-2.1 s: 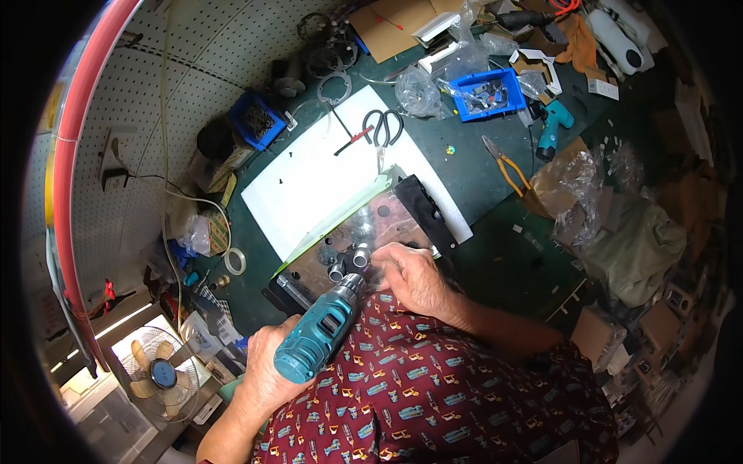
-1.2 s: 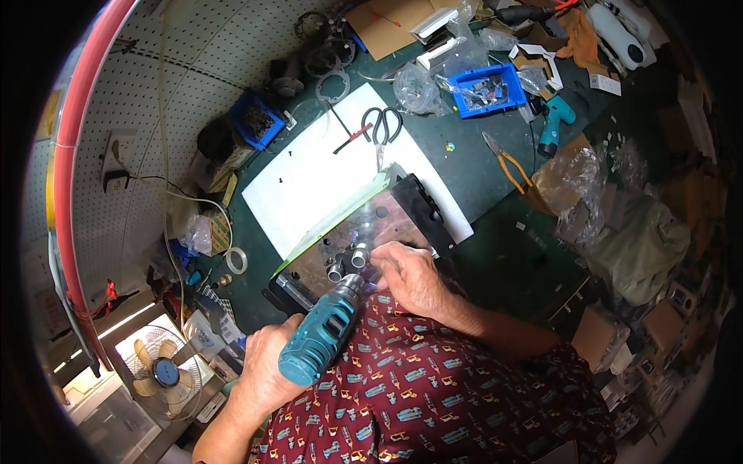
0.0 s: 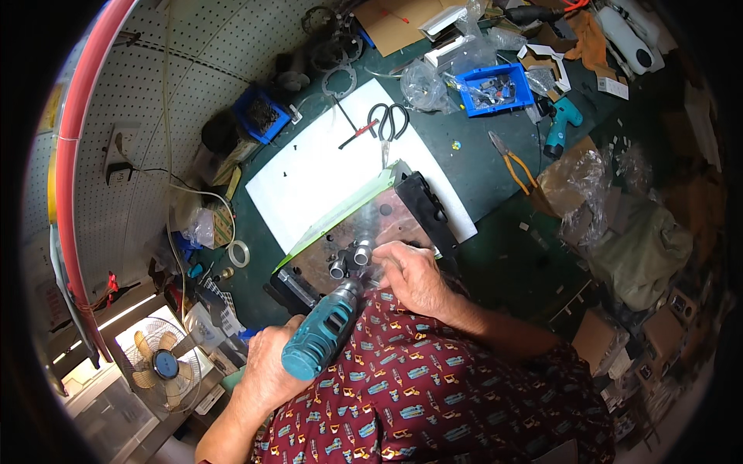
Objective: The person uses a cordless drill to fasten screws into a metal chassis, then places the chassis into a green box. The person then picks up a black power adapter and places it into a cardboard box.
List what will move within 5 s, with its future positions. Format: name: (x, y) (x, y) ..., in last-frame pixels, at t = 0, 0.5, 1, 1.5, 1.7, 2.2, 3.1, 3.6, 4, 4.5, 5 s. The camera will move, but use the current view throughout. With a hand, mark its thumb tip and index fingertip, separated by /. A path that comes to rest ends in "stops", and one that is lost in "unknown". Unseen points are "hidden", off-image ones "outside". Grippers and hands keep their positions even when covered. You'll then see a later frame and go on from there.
teal cordless drill: (320, 333) (314, 331) (318, 331) (325, 332) (326, 332) (323, 328) (332, 333) (327, 330) (330, 331) (290, 336) (270, 285)
green and silver metal chassis: (359, 241) (358, 242) (359, 242) (360, 242) (360, 242) (361, 242) (360, 241) (359, 242) (353, 241) (341, 243) (347, 237)
left hand: (314, 357)/(308, 332) (316, 353)/(311, 330) (317, 351)/(308, 332) (316, 351)/(310, 332) (325, 349)/(311, 336) (318, 353)/(313, 329) (318, 353)/(310, 333) (316, 354)/(311, 333) (326, 351)/(312, 330) (305, 352)/(297, 336) (281, 295)/(264, 288)
right hand: (388, 263)/(378, 255) (389, 262)/(380, 254) (389, 261)/(380, 254) (389, 261)/(380, 254) (389, 262)/(380, 255) (388, 263)/(379, 256) (387, 264)/(378, 256) (387, 260)/(378, 247) (397, 257)/(392, 239) (402, 196)/(411, 172) (408, 179)/(422, 151)

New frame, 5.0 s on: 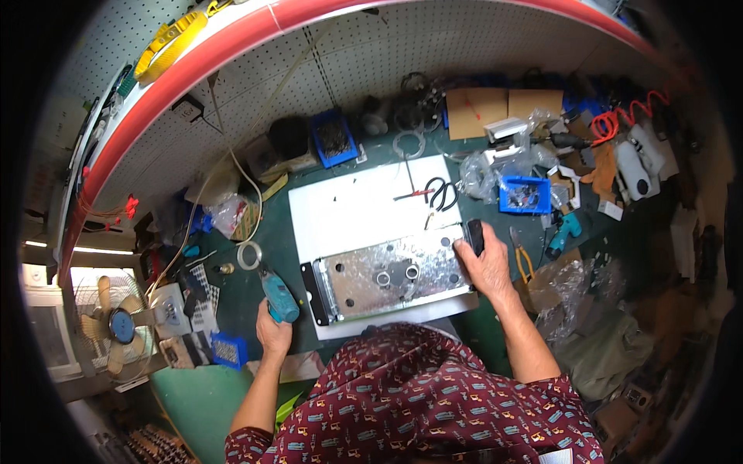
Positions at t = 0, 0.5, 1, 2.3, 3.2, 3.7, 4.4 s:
teal cordless drill: (279, 297) (307, 308) (299, 320) stops
green and silver metal chassis: (392, 275) (411, 284) (400, 283) (363, 260) (367, 261) (389, 252) (373, 260)
yellow-handled pliers: (521, 254) (521, 254) (521, 254) (521, 254) (508, 251) (454, 273) (315, 262)
left hand: (285, 311)/(269, 298) (309, 324)/(292, 310) (339, 283)/(340, 266) (300, 307)/(304, 295) (311, 313)/(308, 301) (398, 326)/(403, 278) (270, 239)/(291, 219)
right hand: (459, 243)/(473, 226) (477, 264)/(484, 251) (471, 258)/(485, 254) (379, 265)/(374, 243) (501, 263)/(513, 252) (457, 268)/(437, 258) (386, 262)/(369, 245)

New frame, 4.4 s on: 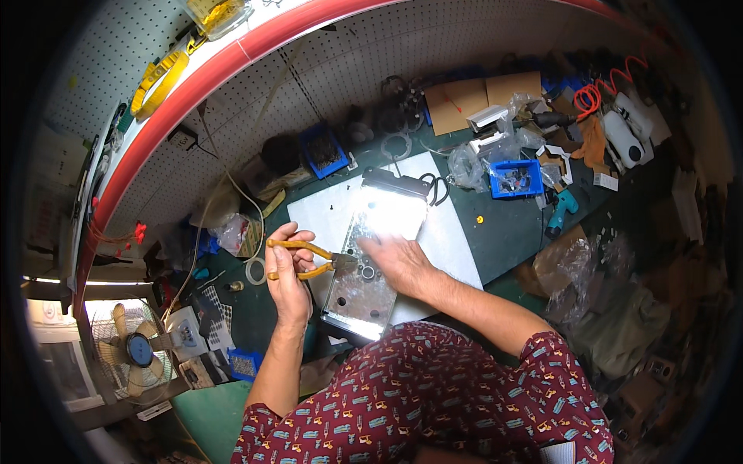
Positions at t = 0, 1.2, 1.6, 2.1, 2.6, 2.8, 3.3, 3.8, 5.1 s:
yellow-handled pliers: (313, 259) (349, 250) (353, 252) (357, 253) (370, 260) (382, 251) (434, 280) (359, 225) (396, 249)
left hand: (272, 244)/(291, 226) (368, 242)/(391, 249) (373, 243)/(397, 250) (386, 256)/(409, 258) (394, 263)/(397, 269) (402, 258)/(399, 263) (440, 299)/(433, 293) (389, 215)/(414, 225) (420, 252)/(425, 259)
right hand: (387, 258)/(369, 244) (418, 240)/(441, 219) (419, 232)/(437, 214) (388, 246)/(428, 211) (405, 235)/(417, 226) (396, 234)/(409, 222) (405, 244)/(431, 217) (408, 232)/(424, 205) (398, 237)/(418, 208)

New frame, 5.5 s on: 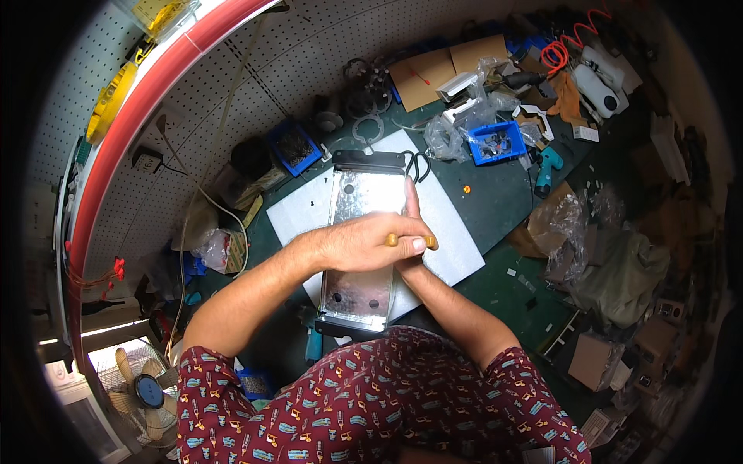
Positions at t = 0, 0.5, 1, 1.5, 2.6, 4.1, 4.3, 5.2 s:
green and silver metal chassis: (363, 245) (364, 245) (372, 244) (379, 244) (358, 252) (373, 245) stops
yellow-handled pliers: (409, 241) (413, 244) (444, 267) (414, 232) hidden (291, 290) stops
black-handled scissors: (416, 168) (416, 168) (416, 168) hidden (415, 164) (180, 234) (243, 275) (273, 257)
left hand: (426, 245)/(430, 246) (432, 256)/(419, 257) (456, 282)/(436, 276) (432, 226)/(435, 235) (420, 170)/(423, 166) (201, 240)/(205, 227) (223, 250)/(227, 248) (270, 260)/(273, 255)
right hand: (387, 212)/(410, 180) (388, 211)/(408, 180) (396, 223)/(416, 195) (396, 206)/(418, 179) (370, 264)/(368, 249) (389, 248)/(389, 237) (391, 245)/(390, 238) (397, 257)/(393, 247)

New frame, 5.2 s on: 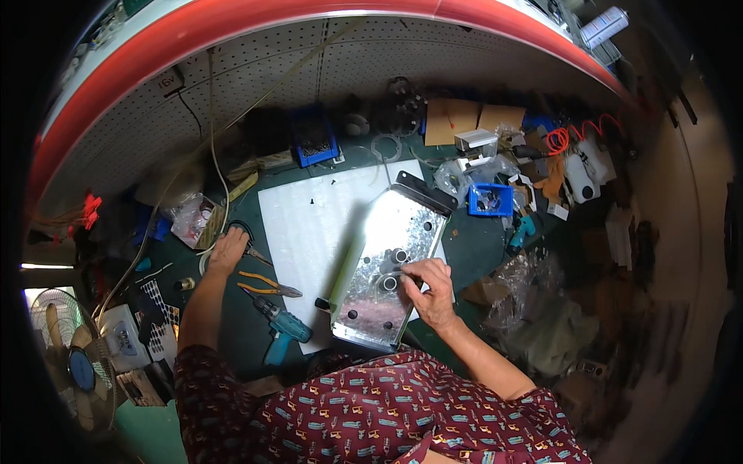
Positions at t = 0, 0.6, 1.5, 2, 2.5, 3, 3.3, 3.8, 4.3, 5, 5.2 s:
black-handled scissors: (246, 244) (260, 270) (381, 300) (342, 226) (368, 224) (369, 226) (370, 226) (367, 231) stops
left hand: (238, 245)/(242, 240) (266, 283)/(258, 277) (372, 315)/(353, 309) (347, 245)/(322, 230) (377, 238)/(367, 226) (382, 240)/(373, 230) (381, 240)/(374, 230) (382, 245)/(372, 236) stops
right hand: (405, 281)/(405, 272) (389, 271)/(393, 265) (381, 268)/(383, 263) (394, 266)/(392, 261) (410, 278)/(411, 274) (409, 279)/(410, 281) (407, 277)/(408, 281) (409, 283)/(411, 285) (402, 273)/(406, 282) (412, 285)/(411, 281) (408, 284)/(409, 282)

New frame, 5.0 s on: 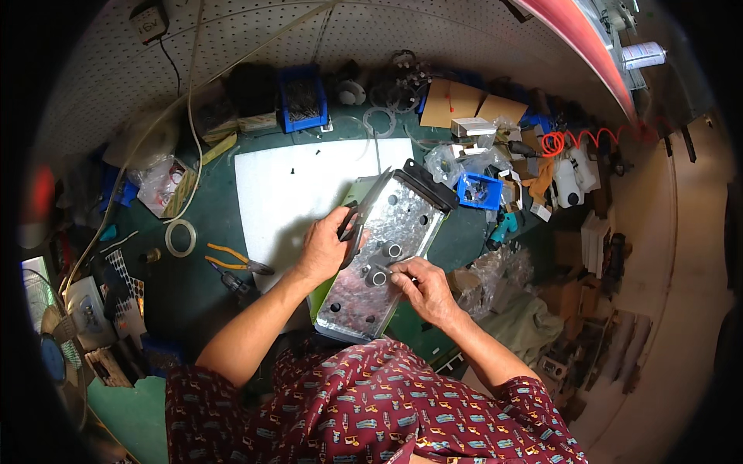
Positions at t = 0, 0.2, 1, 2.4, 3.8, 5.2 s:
teal cordless drill: (237, 287) (237, 287) (237, 287) (382, 344) (384, 262) (418, 263)
black-handled scissors: (358, 217) (358, 219) (268, 222) (261, 221) stops
left hand: (367, 235)/(358, 219) (365, 234)/(355, 222) (281, 235)/(265, 231) (356, 355)/(341, 343) (326, 291)/(340, 283) (372, 301)/(370, 277)
right hand: (395, 276)/(394, 271) (391, 274)/(392, 271) (392, 272)/(392, 261) (382, 268)/(384, 251) (381, 271)/(381, 260) (377, 267)/(382, 251)

